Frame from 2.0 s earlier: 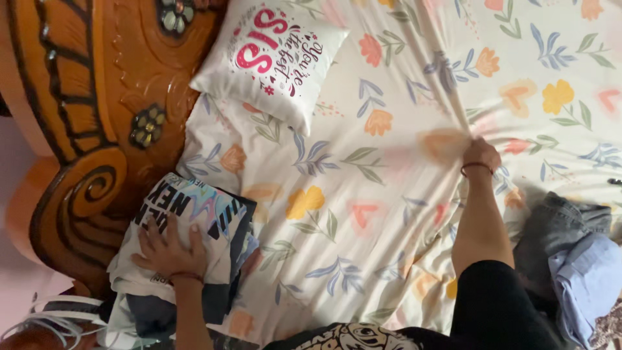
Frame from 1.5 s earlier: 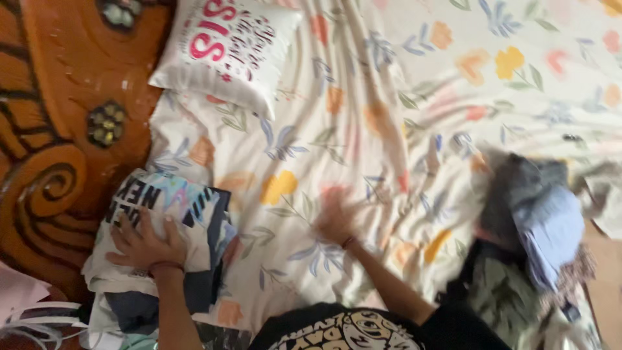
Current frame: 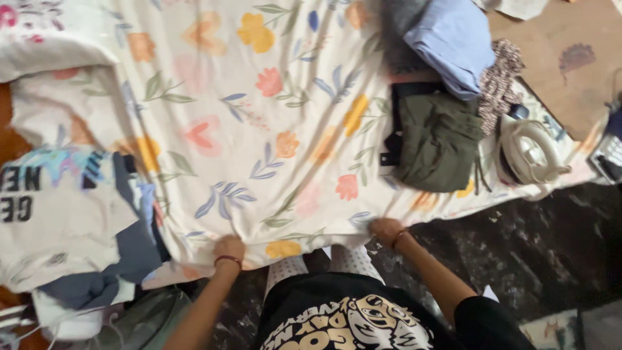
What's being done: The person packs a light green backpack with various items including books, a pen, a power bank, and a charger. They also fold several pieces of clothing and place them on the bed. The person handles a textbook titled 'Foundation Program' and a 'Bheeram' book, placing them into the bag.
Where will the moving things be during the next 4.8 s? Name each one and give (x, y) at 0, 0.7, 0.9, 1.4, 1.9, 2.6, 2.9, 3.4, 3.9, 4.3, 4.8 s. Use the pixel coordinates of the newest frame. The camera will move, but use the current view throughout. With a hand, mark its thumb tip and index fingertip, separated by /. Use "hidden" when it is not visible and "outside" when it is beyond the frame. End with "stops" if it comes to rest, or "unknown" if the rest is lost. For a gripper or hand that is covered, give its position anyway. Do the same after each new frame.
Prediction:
olive green folded pants: (439, 141) (434, 136) (437, 134) (569, 166) (438, 138) (575, 111) (502, 117) (218, 140) outside outside outside
black printed folded garment: (395, 136) (395, 136) (393, 137) (450, 130) (389, 177) (532, 137) (445, 212) outside hidden hidden hidden
dark navy folded garment: (413, 89) (413, 89) (410, 86) (418, 87) (384, 117) (426, 129) (414, 169) outside outside stops
left hand: (239, 241)/(235, 244) (389, 111)/(379, 127) (397, 96)/(378, 112) (412, 107)/(405, 104) (380, 133)/(378, 134) (398, 138)/(387, 123) (388, 210)/(385, 199) (202, 323)/(161, 298) (55, 344)/(75, 307) (80, 281)/(40, 293) (298, 126)/(290, 113)
right hand: (370, 238)/(373, 232) (410, 186)/(427, 141) (422, 169)/(418, 142) (613, 181)/(610, 160) (410, 192)/(425, 153) (536, 155)/(537, 137) (444, 154)/(428, 143) (188, 242)/(157, 172) (97, 305)/(24, 283) (180, 259)/(140, 246) (397, 85)/(441, 58)

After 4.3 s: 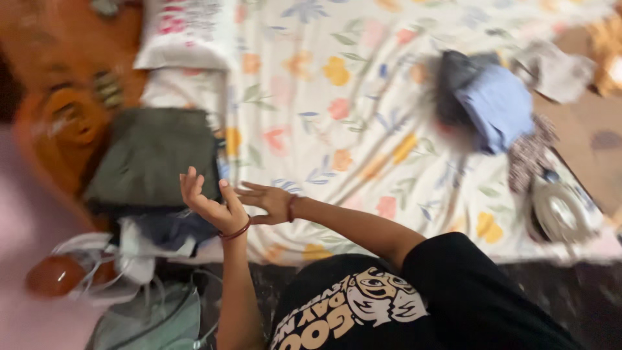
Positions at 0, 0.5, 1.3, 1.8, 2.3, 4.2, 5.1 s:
light blue folded shirt: (496, 107) (496, 107) (570, 78) (468, 96) (403, 72) (120, 129) (104, 186)
grey folded jeans: (457, 80) (457, 80) (447, 102) (435, 70) (359, 41) (147, 92) (147, 92)
left hand: (221, 180)/(201, 177) (365, 147)/(361, 137) (416, 89)/(415, 103) (450, 105)/(423, 105) (378, 85)/(353, 79) (99, 134)/(87, 134) (174, 151)/(150, 134)
right hand: (254, 221)/(235, 198) (443, 140)/(481, 124) (558, 109)/(563, 106) (456, 145)/(457, 109) (453, 168)/(490, 133) (374, 216)/(393, 184) (366, 208)/(384, 177)

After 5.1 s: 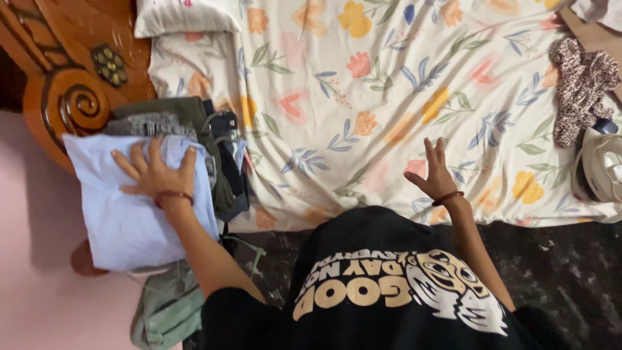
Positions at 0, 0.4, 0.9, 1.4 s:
light blue folded shirt: (136, 202) (125, 181) (160, 150) hidden
left hand: (193, 150)/(165, 136) (186, 138)/(119, 114) (146, 141)/(126, 156) (235, 122)/(201, 131)
right hand: (407, 177)/(428, 140) (396, 187)/(416, 151) (414, 184)/(442, 152) (563, 169)/(606, 155)

